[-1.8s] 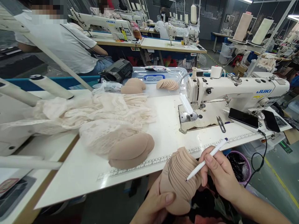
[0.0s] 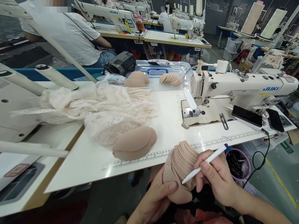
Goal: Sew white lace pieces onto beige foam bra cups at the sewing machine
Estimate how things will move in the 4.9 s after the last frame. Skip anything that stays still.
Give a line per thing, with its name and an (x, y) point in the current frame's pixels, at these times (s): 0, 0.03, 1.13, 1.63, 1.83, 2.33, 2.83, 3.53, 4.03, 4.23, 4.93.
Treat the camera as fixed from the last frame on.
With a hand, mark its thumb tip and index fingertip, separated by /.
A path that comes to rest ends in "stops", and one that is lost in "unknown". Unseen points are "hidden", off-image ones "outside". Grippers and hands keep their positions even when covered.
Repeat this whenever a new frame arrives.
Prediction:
white marking pen: (205, 164) (206, 164) (215, 152) (216, 148) (216, 147) (218, 147) (189, 144) (200, 134) (204, 156) (208, 157) (215, 160)
stack of beige foam bra cups: (181, 172) (181, 172) (157, 123) (136, 106) (125, 107) (142, 102) stops
stack of beige foam bra cups: (135, 142) (135, 142) (135, 142) (135, 142) (135, 142) (135, 142) (168, 150) (188, 139) (192, 178) (198, 189) (187, 180)
left hand: (176, 182)/(181, 151) (175, 181)/(181, 151) (161, 127)/(161, 114) (141, 97)/(140, 95) (132, 98)/(128, 94) (141, 111)/(134, 95) (160, 156)/(170, 137) (191, 146)/(182, 125) (184, 176)/(189, 151) (184, 183)/(193, 158) (173, 169)/(179, 156)
right hand: (203, 162)/(195, 171) (204, 161)/(196, 170) (216, 147)/(209, 155) unknown

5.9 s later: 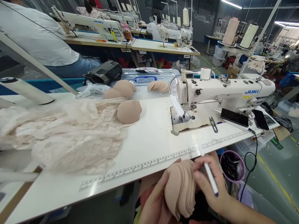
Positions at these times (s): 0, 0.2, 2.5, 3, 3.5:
white marking pen: (209, 173) (203, 162) (207, 165) (205, 175) (206, 168)
stack of beige foam bra cups: (180, 188) (187, 189) hidden (166, 188) (164, 188)
left hand: (167, 169)/(174, 159) (173, 168)/(183, 155) unknown
right hand: (195, 173)/(195, 164) (203, 159)/(195, 151) (207, 157)/(203, 167) (202, 173)/(196, 181) (205, 164)/(200, 173)

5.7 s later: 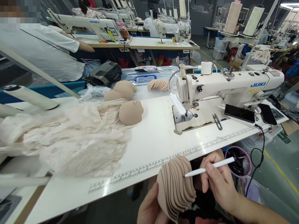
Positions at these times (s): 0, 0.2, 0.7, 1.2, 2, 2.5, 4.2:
white marking pen: (209, 167) (208, 170) (208, 173) (207, 173) (204, 177) (203, 179) (207, 161)
stack of beige foam bra cups: hidden (177, 186) (177, 187) (177, 185) (180, 184) (180, 183) (184, 178)
right hand: (207, 163)/(204, 171) (207, 165)/(203, 173) (206, 169)/(202, 178) (206, 172)/(201, 180) (203, 177)/(197, 182) (202, 178)/(196, 183) (188, 183)/(195, 157)

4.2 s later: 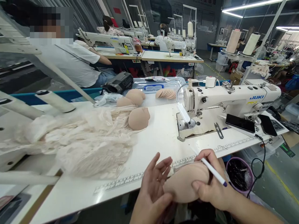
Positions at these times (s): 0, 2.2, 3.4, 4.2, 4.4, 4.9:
white marking pen: (209, 167) (212, 164) (208, 171) (206, 177) (207, 176) (205, 179)
stack of beige foam bra cups: (187, 182) (175, 193) (176, 191) stops
left hand: (174, 197)/(163, 158) (161, 200)/(168, 171) (164, 195)/(169, 171) (163, 195)/(168, 170) (166, 194)/(169, 170) (163, 192)/(169, 169)
right hand: (190, 188)/(197, 163) (209, 160)/(205, 170) (206, 168)/(202, 179) (204, 174)/(199, 182) (204, 175)/(199, 183) (203, 178)/(198, 187)

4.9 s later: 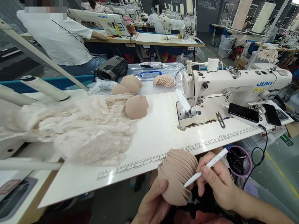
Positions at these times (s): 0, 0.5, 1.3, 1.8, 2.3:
white marking pen: (206, 168) (205, 168) (203, 173) (217, 156) (239, 136)
stack of beige foam bra cups: (178, 177) (178, 176) (178, 174) (168, 119) (165, 94)
left hand: (164, 179)/(170, 156) (165, 178)/(172, 156) (169, 175)/(179, 157) (166, 110)/(165, 104) (210, 129)/(210, 125)
right hand: (203, 167)/(198, 175) (204, 167)/(198, 174) (198, 175)/(193, 184) (218, 151)/(211, 158) (242, 132)/(232, 136)

